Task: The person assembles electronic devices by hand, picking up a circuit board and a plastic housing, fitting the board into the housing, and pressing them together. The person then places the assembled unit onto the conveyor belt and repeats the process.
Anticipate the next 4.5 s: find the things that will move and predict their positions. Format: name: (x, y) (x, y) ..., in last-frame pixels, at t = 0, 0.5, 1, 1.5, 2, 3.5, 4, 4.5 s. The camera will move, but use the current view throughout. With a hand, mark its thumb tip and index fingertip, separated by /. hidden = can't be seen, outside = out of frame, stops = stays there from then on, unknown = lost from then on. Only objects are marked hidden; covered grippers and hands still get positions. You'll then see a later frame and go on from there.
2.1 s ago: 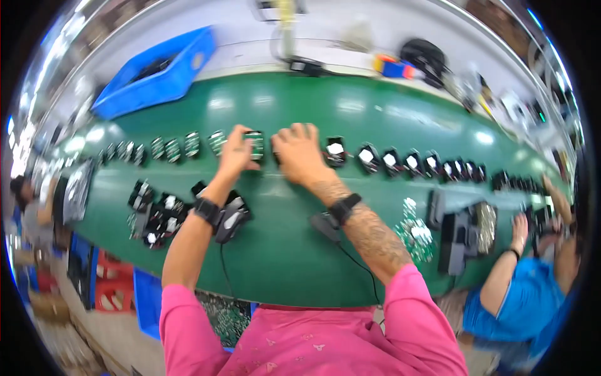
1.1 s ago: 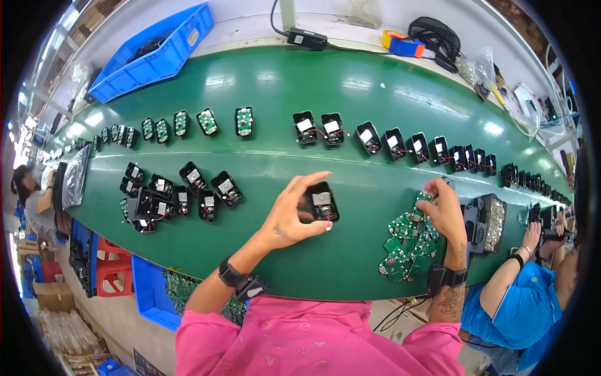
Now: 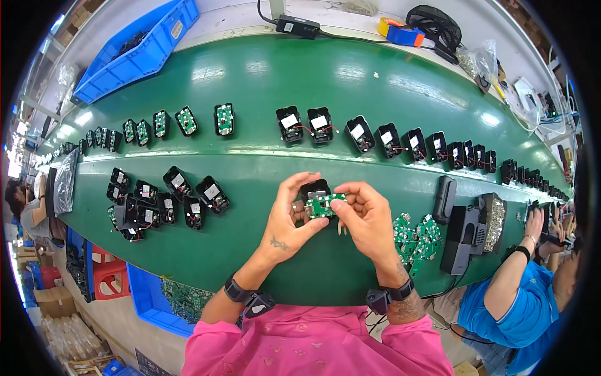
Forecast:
black plastic housing: (315, 194) (330, 204) (332, 209) (318, 191) (326, 191) (328, 194) (334, 201) (335, 196)
green circuit board: (325, 205) (325, 205) (322, 214) (323, 202) (329, 207) (340, 207) (342, 226) (338, 211)
left hand: (326, 219)/(314, 177) (327, 214)/(322, 182) (332, 218)/(330, 188) (322, 211)/(311, 174) (326, 213)/(319, 179) (328, 217)/(325, 178) stops
right hand: (334, 205)/(336, 194) (328, 210)/(327, 195) (331, 213)/(330, 207) (338, 212)/(341, 211) (339, 217)/(342, 218) (348, 212)/(351, 204) (347, 208)/(350, 226) (348, 215)/(348, 220)

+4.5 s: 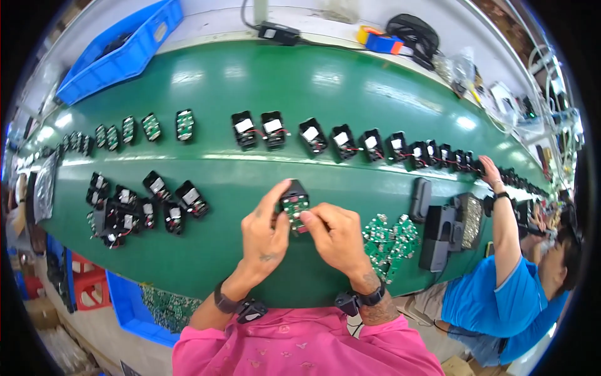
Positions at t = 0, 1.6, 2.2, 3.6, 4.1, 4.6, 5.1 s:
black plastic housing: (295, 198) (211, 127) (206, 122) stops
green circuit board: (297, 212) (211, 126) (206, 120) stops
black plastic housing: (244, 130) (239, 132) (294, 226) (307, 220) (316, 224) (317, 226) (314, 221)
green circuit board: hidden hidden hidden (318, 243) (321, 236) (319, 233) (322, 230)
left hand: (281, 214)/(284, 181) (207, 123)/(209, 117) (272, 246)/(277, 191) (314, 243)/(317, 236) (321, 256)/(308, 200) (318, 239)/(314, 209) (315, 238)/(307, 202)
right hand: (306, 216)/(308, 220) (239, 143)/(235, 107) (295, 249)/(296, 207) (335, 238)/(334, 240) (334, 231)/(334, 237) (328, 241)/(329, 228) (329, 242)/(335, 239)

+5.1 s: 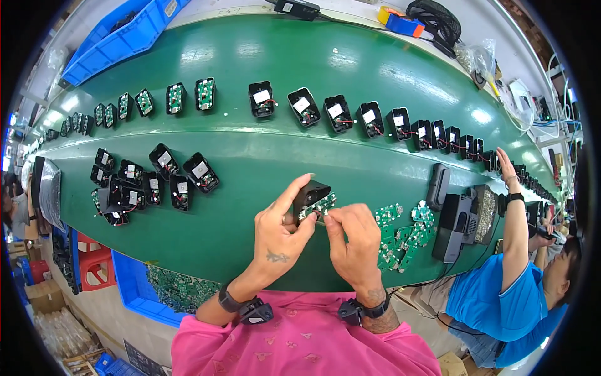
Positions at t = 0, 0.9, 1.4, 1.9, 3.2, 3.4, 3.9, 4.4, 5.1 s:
black plastic housing: (311, 198) (314, 192) (328, 208) (333, 195) (307, 199) (281, 186) (228, 91) stops
green circuit board: (318, 208) (319, 201) (346, 206) (329, 218) (307, 198) (282, 187) (228, 90) stops
black plastic housing: (261, 99) (261, 99) (261, 99) (261, 99) (261, 99) (261, 99) (255, 107) (295, 206) (314, 218)
left hand: (310, 217)/(304, 178) (315, 215)/(311, 171) (326, 226)/(332, 184) (308, 212)/(323, 180) (300, 198)/(297, 179) (272, 185)/(270, 165) (222, 86)/(223, 75) (259, 206)/(273, 152) (327, 227)/(334, 218)
right hand: (326, 221)/(331, 219) (337, 203)/(338, 205) (357, 196)/(356, 210) (334, 224)/(336, 232) (311, 198)/(309, 171) (286, 184)/(282, 161) (260, 125)/(252, 85) (392, 222)/(415, 199) (416, 216)/(415, 208)

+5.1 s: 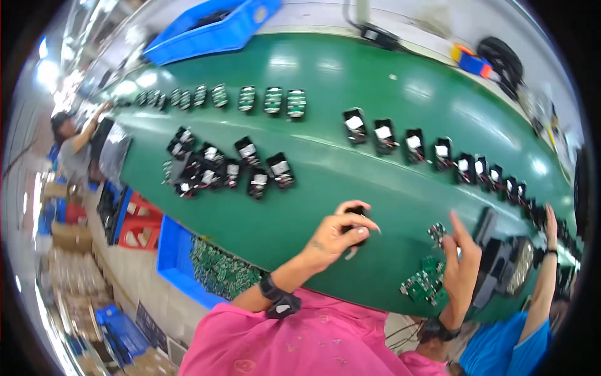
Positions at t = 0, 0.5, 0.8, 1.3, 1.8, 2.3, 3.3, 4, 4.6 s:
black plastic housing: (354, 224) (355, 226) (369, 230) (369, 226) (384, 230) (392, 238) (395, 222) (392, 216) (351, 214)
green circuit board: (438, 234) (412, 243) (380, 245) (377, 245) (377, 238) (383, 250) (388, 236) (399, 225) (361, 236)
left hand: (364, 234)/(372, 228) (368, 233)/(379, 232) (373, 252)/(389, 238) (364, 249)/(394, 228) (380, 249)/(383, 209) (387, 252)/(391, 221) (379, 239)/(398, 200) (381, 238)/(394, 198) (357, 232)/(352, 199)
right hand: (446, 241)/(447, 233) (417, 249)/(421, 231) (385, 250)/(395, 230) (388, 247)/(396, 236) (385, 246)/(393, 236) (381, 247)/(383, 240) (393, 248)/(396, 247) (416, 222)/(416, 231) (392, 216)/(387, 223)

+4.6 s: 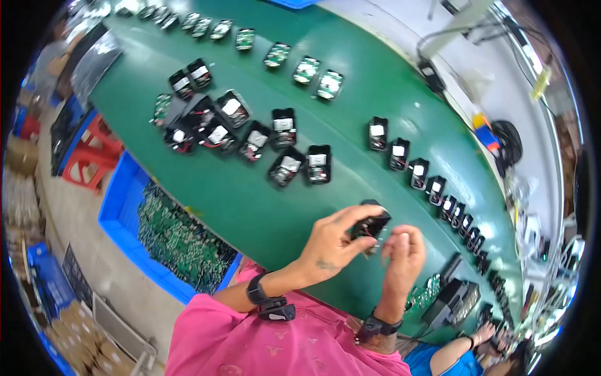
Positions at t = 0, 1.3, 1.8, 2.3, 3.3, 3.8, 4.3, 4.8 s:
black plastic housing: (370, 221) (382, 221) (379, 220) (386, 227) (381, 222) (334, 108) (334, 88) (366, 102)
green circuit board: (373, 243) (384, 243) (392, 239) (383, 245) (384, 221) (335, 108) (336, 87) (368, 101)
black plastic housing: (377, 133) (377, 133) (377, 133) (377, 133) (377, 133) (377, 133) (380, 236) (369, 241)
left hand: (370, 238)/(377, 209) (368, 241)/(376, 208) (366, 239)/(375, 212) (365, 236)/(389, 213) (373, 215)/(377, 201) (331, 100)/(332, 90) (338, 73)/(337, 65) (348, 257)/(384, 226)
right hand: (399, 232)/(391, 236) (391, 236)/(375, 234) (385, 240)/(383, 236) (385, 246)/(381, 253) (381, 218)/(386, 197) (373, 139)/(378, 104) (364, 254)/(387, 227) (404, 295)/(416, 286)

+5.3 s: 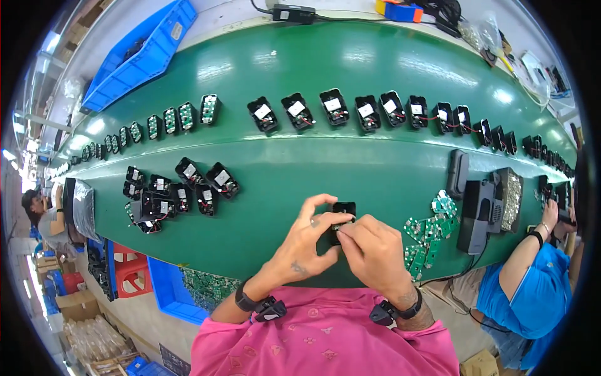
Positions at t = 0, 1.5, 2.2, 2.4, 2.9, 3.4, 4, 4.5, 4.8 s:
black plastic housing: (343, 216) (328, 207) (344, 211) (338, 198) (344, 198) (347, 198) (343, 168) (349, 164) (342, 180)
green circuit board: (342, 228) (347, 225) (335, 221) (341, 209) (344, 213) (348, 213) (346, 181) (368, 184) (343, 207)
left hand: (337, 248)/(349, 217) (338, 232)/(345, 212) (344, 225)/(340, 191) (339, 218)/(329, 184) (339, 220)/(338, 192) (340, 219)/(341, 194) (343, 196)/(335, 165) (351, 193)/(356, 161) (327, 205)/(334, 172)
right hand: (343, 236)/(344, 228) (353, 224)/(350, 213) (348, 223)/(346, 216) (354, 220)/(355, 218) (353, 223)/(357, 222) (357, 222)/(361, 224) (362, 185)/(366, 187) (370, 186)/(380, 194) (348, 203)/(357, 211)

